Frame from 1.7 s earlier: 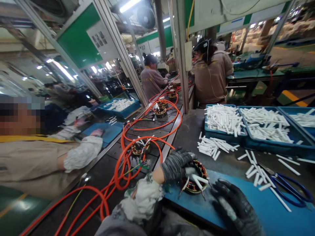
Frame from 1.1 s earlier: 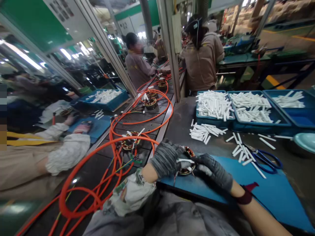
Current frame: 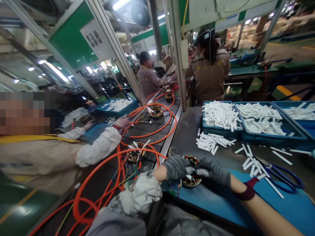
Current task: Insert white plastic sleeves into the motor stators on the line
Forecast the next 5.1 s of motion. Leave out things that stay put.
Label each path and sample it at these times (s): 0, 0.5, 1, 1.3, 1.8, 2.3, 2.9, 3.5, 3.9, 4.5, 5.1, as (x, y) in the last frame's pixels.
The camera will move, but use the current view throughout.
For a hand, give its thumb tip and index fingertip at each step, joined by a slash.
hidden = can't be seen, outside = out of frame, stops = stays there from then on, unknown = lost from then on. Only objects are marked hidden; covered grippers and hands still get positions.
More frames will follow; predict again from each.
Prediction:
motor stator with orange cable: (190, 171) (196, 175) (193, 176) (195, 176) (194, 177) (198, 181) (196, 173) (190, 161) stops
white plastic sleeve: hidden hidden hidden hidden hidden hidden hidden (225, 169) (214, 164) (209, 165) (207, 167)
left hand: (192, 170)/(187, 169) (204, 175)/(201, 169) (203, 164)/(202, 153) (198, 180)/(203, 168) (197, 172)/(202, 163) (205, 175)/(205, 168) (191, 188)/(196, 163) (200, 174)/(197, 156) (201, 174)/(198, 157) (200, 174)/(198, 161) (199, 176)/(198, 161)

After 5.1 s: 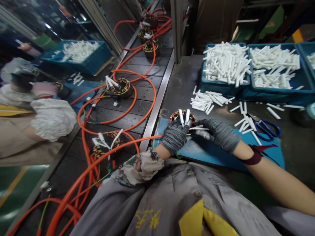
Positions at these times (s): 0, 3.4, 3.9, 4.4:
motor stator with orange cable: (119, 88) hidden (116, 102) (172, 124)
right hand: (196, 130)/(194, 127) (219, 153)/(207, 151) (219, 154)/(206, 150) (216, 152)/(206, 148)

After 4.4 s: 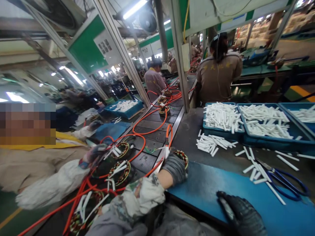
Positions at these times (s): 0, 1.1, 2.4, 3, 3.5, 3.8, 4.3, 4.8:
motor stator with orange cable: (178, 161) (190, 166) (196, 168) (194, 167) (197, 165) (197, 165) (199, 167) (199, 164)
left hand: (188, 175)/(184, 169) (191, 164)/(187, 159) (201, 166)/(200, 162) (199, 165)/(202, 161) (197, 160)/(200, 160) (198, 162)/(204, 162) (203, 169)/(206, 164) (185, 158)/(194, 155)
right hand: (230, 204)/(219, 197) (196, 170)/(190, 164) (222, 182)/(222, 175) (197, 177)/(196, 169) (198, 166)/(195, 160) (201, 164)/(197, 164) (205, 168)/(204, 162) (197, 182)/(193, 176)

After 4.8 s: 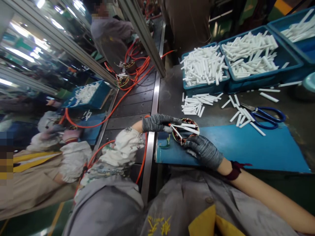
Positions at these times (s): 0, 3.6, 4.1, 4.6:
motor stator with orange cable: (187, 132) (173, 131) stops
left hand: (171, 132)/(180, 125) (182, 138)/(178, 134) stops

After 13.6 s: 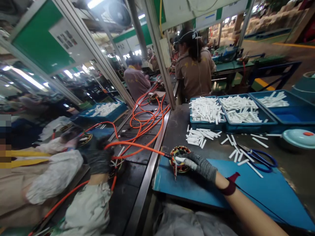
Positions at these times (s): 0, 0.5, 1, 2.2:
motor stator with orange cable: (181, 159) (187, 162) stops
right hand: (185, 160)/(179, 157) (194, 172)/(188, 162) (198, 176)/(193, 167) (192, 162)/(193, 165)

